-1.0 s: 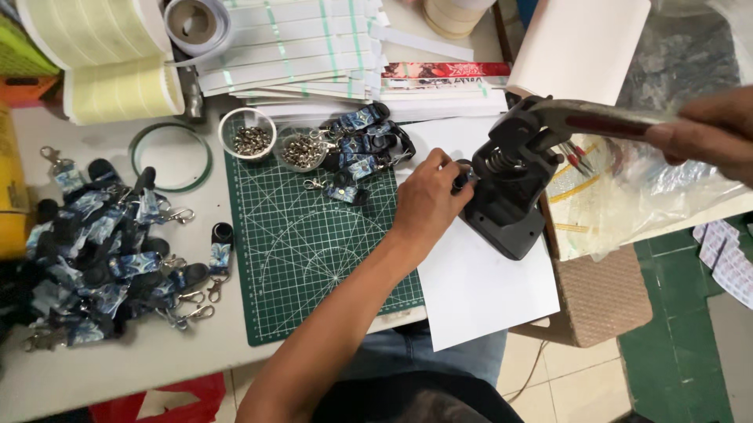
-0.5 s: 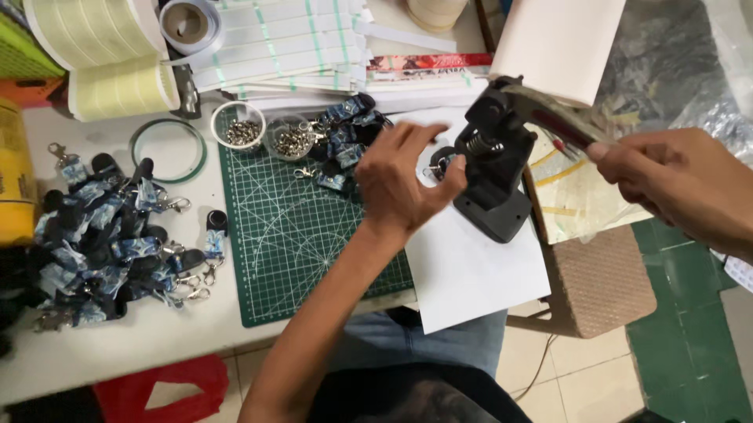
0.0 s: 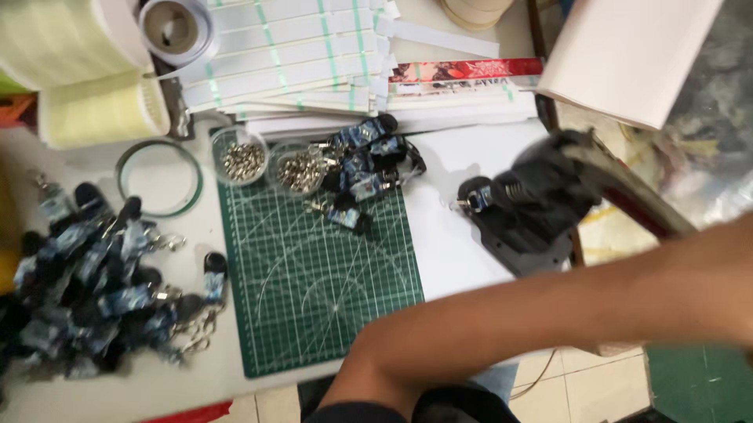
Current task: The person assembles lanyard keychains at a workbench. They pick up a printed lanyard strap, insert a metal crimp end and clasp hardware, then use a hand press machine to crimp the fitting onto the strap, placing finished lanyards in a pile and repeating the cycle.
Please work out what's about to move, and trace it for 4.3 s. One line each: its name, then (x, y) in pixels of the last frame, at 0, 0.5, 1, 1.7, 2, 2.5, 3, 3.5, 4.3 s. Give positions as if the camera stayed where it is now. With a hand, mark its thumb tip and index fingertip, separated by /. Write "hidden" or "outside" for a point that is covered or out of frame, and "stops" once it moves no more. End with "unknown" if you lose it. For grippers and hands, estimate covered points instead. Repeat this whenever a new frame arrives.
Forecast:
hand press lever: (641, 200) (651, 204) outside (710, 277) stops
blue printed keychain strap with clasp: (475, 200) (475, 200) (469, 176) (451, 162) (395, 188) (109, 244) hidden hidden hidden
blue printed keychain strap with clasp: (214, 283) (214, 283) (214, 283) (214, 283) (214, 283) (214, 283) (212, 269) (261, 268) (278, 261)
left hand: (738, 310)/(722, 279) outside (477, 178)/(471, 145) (446, 165)/(444, 141) (395, 179)/(387, 146) (135, 234)/(121, 212) (230, 258)/(213, 255) (269, 260)/(264, 250) (278, 257)/(278, 236)
right hand: (563, 183)/(582, 213) (638, 242)/(681, 251) (699, 69)/outside (572, 374)/(557, 339) (511, 343)/(489, 306) (476, 311)/(460, 282) (360, 285)/(342, 266) (301, 132)/(297, 129) (332, 235)/(324, 227)

